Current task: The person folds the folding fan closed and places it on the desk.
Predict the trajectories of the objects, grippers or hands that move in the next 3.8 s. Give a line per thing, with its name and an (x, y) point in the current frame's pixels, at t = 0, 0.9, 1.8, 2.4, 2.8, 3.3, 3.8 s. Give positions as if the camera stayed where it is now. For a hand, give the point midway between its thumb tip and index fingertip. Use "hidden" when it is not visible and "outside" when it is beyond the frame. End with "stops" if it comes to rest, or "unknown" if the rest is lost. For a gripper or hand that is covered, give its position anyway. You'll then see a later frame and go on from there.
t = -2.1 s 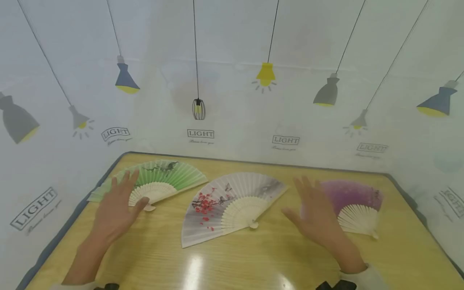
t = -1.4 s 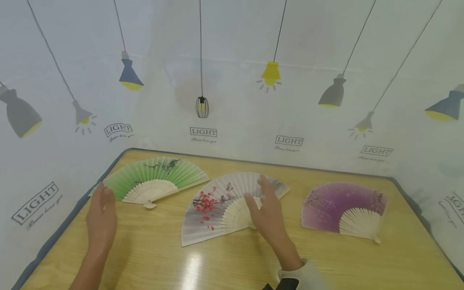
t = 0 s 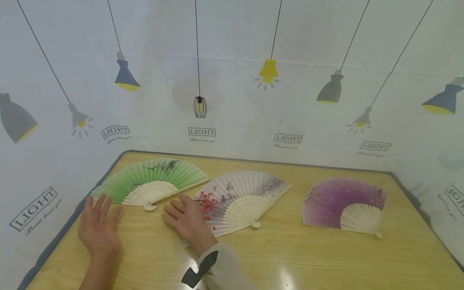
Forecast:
green folding fan: (151, 180) (151, 181) (163, 174) (193, 172) (219, 166) (242, 166) (246, 168)
left hand: (98, 198) (100, 198) (112, 201) (159, 186) (182, 183) (203, 183) (207, 185)
right hand: (184, 193) (175, 188) (190, 182) (220, 181) (250, 185) (270, 190) (276, 190)

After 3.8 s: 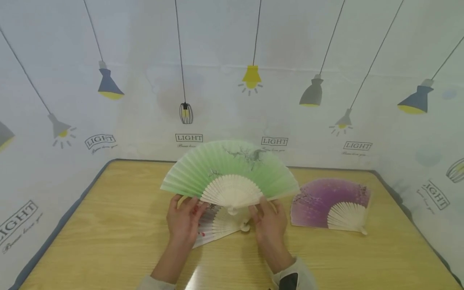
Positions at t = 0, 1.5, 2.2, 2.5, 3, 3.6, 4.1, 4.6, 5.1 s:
green folding fan: (231, 172) (230, 182) (227, 187) (226, 188) (225, 190) (224, 194) (223, 196) stops
left hand: (195, 190) (200, 190) (202, 191) (202, 190) (202, 190) (205, 191) (207, 192) stops
right hand: (263, 193) (265, 193) (255, 192) (253, 193) (250, 195) (247, 196) (245, 196) (242, 197) (240, 197)

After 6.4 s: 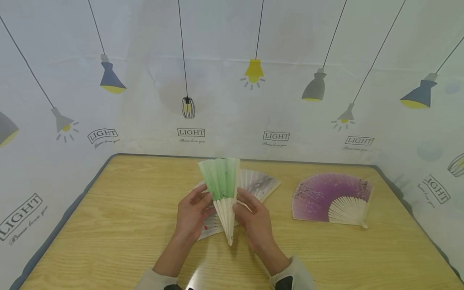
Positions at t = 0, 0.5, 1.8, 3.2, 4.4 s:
green folding fan: (223, 195) (222, 196) (223, 199) (223, 203) (185, 202)
left hand: (213, 188) (214, 188) (217, 190) (221, 193) (185, 187)
right hand: (237, 194) (235, 195) (232, 197) (228, 200) (195, 199)

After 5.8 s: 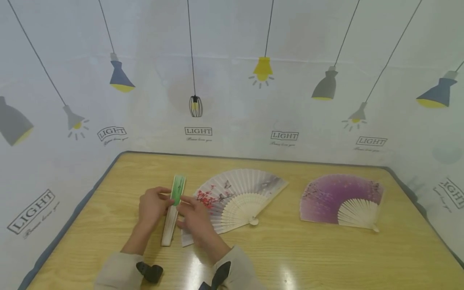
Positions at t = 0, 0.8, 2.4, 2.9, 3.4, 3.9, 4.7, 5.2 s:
white folding fan with red blossoms: (234, 197) (234, 197) (234, 197) (242, 198) (250, 184) (258, 179) (252, 178) (251, 178)
left hand: (176, 194) (176, 195) (234, 212) (235, 214) (238, 213) (235, 205) (225, 192) (223, 191)
right hand: (182, 199) (185, 201) (268, 202) (261, 201) (263, 198) (273, 192) (273, 196) (270, 197)

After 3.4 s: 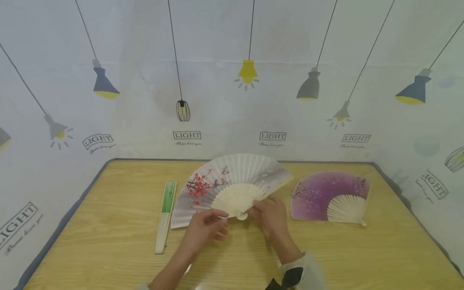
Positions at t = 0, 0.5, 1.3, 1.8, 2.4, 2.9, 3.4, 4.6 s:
left hand: (228, 215) (225, 207) (215, 195) (213, 194) (215, 194) stops
right hand: (254, 199) (263, 192) (263, 196) (261, 197) (259, 195) (258, 195) (257, 195) (253, 194)

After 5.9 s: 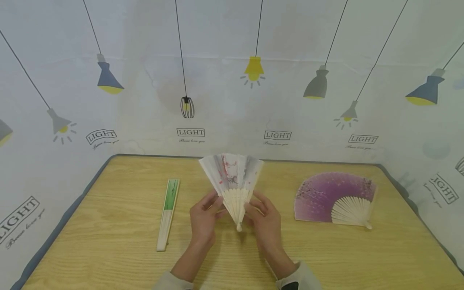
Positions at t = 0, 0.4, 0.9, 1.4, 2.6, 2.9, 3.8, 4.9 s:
left hand: (222, 190) (223, 191) (223, 192) (228, 191) (229, 193) (229, 193) (230, 193) (232, 194)
right hand: (249, 195) (247, 196) (246, 195) (247, 195) (244, 195) (243, 195) (240, 197) (237, 199)

